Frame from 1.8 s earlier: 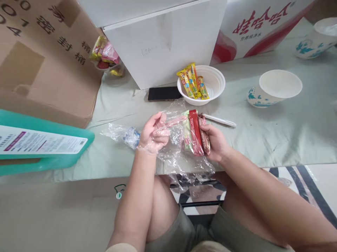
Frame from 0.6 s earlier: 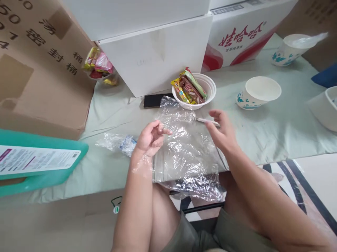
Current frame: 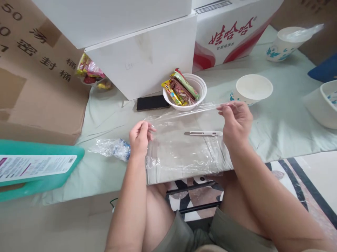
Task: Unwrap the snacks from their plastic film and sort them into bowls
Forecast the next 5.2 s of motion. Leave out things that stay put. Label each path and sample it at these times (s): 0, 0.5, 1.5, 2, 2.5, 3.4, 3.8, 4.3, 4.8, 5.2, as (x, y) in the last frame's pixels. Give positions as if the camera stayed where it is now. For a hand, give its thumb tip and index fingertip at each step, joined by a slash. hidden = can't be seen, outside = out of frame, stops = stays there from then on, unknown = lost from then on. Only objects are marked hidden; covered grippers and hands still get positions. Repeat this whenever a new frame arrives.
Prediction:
clear plastic film: (184, 137) (186, 138) (187, 135) (181, 134) (182, 150) (183, 139) (181, 136) (184, 138) (182, 133) (181, 131)
left hand: (150, 121)/(152, 127) (154, 122)/(152, 122) (144, 126)/(144, 125) (155, 131)/(151, 118) (156, 145)/(161, 123) (180, 132)/(179, 130) (169, 129)/(169, 126) (163, 122)/(166, 130) (163, 126)/(161, 119) (171, 131)/(170, 127)
right hand: (223, 108)/(223, 108) (214, 121)/(217, 115) (213, 114)/(218, 116) (209, 117)/(207, 110) (200, 123)/(197, 111) (191, 125)/(189, 124) (190, 124)/(190, 125) (197, 122)/(193, 117) (189, 129)/(191, 127) (189, 129)/(186, 127)

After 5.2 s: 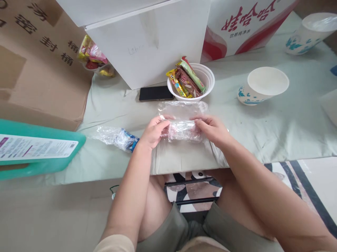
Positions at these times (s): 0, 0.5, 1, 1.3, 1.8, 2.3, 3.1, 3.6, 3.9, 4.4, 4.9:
clear plastic film: (183, 124) (184, 123) (188, 116) (189, 121) (197, 114) (258, 54) (263, 93) (271, 89) (271, 89) hidden hidden
clear plastic film: (115, 137) (115, 137) (115, 137) (115, 137) (115, 137) (115, 137) hidden hidden hidden (126, 141) (175, 124)
blue snack packets: (129, 141) (129, 141) (129, 141) (129, 141) (129, 141) (129, 141) (129, 141) (129, 141) (129, 141) (131, 141) (176, 122)
left hand: (173, 123)/(172, 119) (170, 124)/(165, 124) (169, 116)/(168, 114) (188, 119)/(190, 116) (190, 119)/(183, 116) (252, 55)/(248, 56) (258, 95)/(263, 94) (266, 82)/(272, 84) (254, 66)/(250, 74) (135, 151)/(123, 134) (177, 141)/(165, 109)
right hand: (192, 122)/(189, 121) (197, 117)/(198, 115) (194, 121)/(199, 123) (192, 119)/(190, 119) (206, 114)/(206, 112) (226, 97)/(225, 97) (231, 91)/(227, 93) (221, 94)/(218, 96) (214, 102)/(211, 103) (187, 129)/(185, 131) (177, 134)/(180, 114)

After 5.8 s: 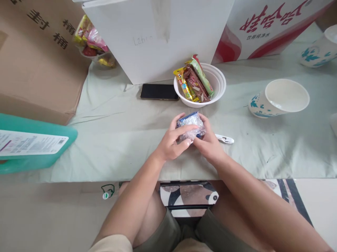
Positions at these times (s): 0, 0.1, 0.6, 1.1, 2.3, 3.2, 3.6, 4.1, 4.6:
clear plastic film: (191, 127) (192, 129) (170, 118) (178, 119) (177, 127) (172, 130) (172, 127) (171, 138) (171, 146)
blue snack packets: (191, 125) (192, 127) (171, 119) (179, 120) (176, 128) (173, 131) (171, 126) (172, 135) (172, 142)
white utility knife: (224, 139) (224, 139) (206, 131) (197, 126) (198, 124) hidden hidden (210, 130) (210, 130)
left hand: (189, 135)/(197, 128) (186, 132)/(197, 130) (172, 125)/(170, 115) (183, 128)/(176, 115) (175, 130)/(166, 122) (139, 123)/(139, 126) (155, 132)/(153, 126) (160, 152)/(160, 155) (151, 143)/(147, 145)
right hand: (187, 135)/(194, 115) (187, 136)/(195, 115) (208, 134)/(209, 128) (193, 126)/(192, 132) (194, 128)/(197, 131) (202, 123)/(200, 123) (196, 131)/(191, 112) (193, 151)/(187, 154) (195, 152)/(194, 151)

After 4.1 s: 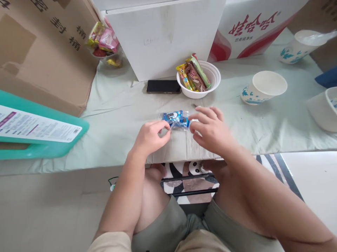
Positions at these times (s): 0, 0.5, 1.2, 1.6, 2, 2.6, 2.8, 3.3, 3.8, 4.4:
clear plastic film: (176, 121) (176, 129) (179, 136) (173, 137) (175, 138) (178, 135) (180, 136) (177, 135) (174, 127) (182, 112)
blue snack packets: (176, 120) (176, 127) (176, 126) (174, 128) (172, 127) (211, 85) (194, 84) stops
left hand: (168, 132)/(168, 135) (159, 125)/(155, 128) (168, 141)/(168, 123) (152, 114)/(155, 116) (147, 109)/(148, 112) (147, 108)/(149, 110) (149, 110)/(151, 111) (146, 107)/(145, 111) (131, 99)/(141, 101) (159, 104)/(156, 104)
right hand: (196, 129)/(191, 132) (197, 131)/(196, 134) (187, 130)/(184, 113) (178, 135)/(174, 121) (177, 134)/(170, 121) (204, 96)/(208, 77) (199, 89)/(205, 60) (198, 111)/(202, 108) (197, 107)/(202, 108) (207, 103)/(208, 102)

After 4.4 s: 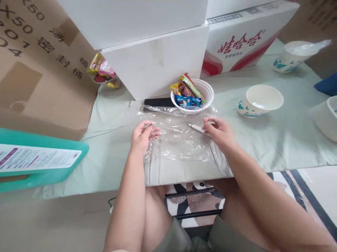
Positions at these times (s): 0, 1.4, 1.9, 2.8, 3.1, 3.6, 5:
clear plastic film: (178, 132) (183, 135) (175, 141) (184, 129) (186, 135) (184, 135) (184, 141)
left hand: (155, 126)/(153, 124) (143, 143)/(148, 138) (106, 139)/(138, 142) (156, 130)/(149, 115) (163, 134)/(157, 125) (158, 134)/(149, 119) (178, 137)/(175, 133)
right hand: (202, 122)/(204, 120) (228, 111)/(223, 129) (203, 138)/(200, 129) (210, 122)/(214, 116) (212, 121)/(216, 119) (209, 128)/(212, 115) (193, 136)/(193, 133)

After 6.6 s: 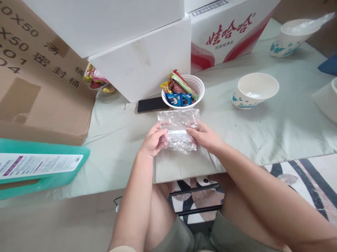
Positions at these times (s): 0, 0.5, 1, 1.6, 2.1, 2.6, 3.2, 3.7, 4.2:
clear plastic film: (179, 130) (180, 135) (190, 129) (228, 81) (249, 98) (269, 88) hidden hidden hidden
left hand: (170, 130)/(169, 125) (171, 134)/(165, 127) (188, 125)/(184, 126) (210, 85)/(206, 89) (247, 94)/(255, 87) (240, 88)/(233, 92) (163, 137)/(151, 143) (141, 141)/(130, 148) (141, 143)/(140, 148)
right hand: (184, 130)/(187, 128) (191, 131)/(191, 127) (187, 129)/(181, 130) (195, 118)/(189, 119) (193, 121)/(188, 114) (189, 123)/(185, 125) (185, 137)/(181, 139) (113, 112)/(109, 113) (100, 103)/(104, 102)

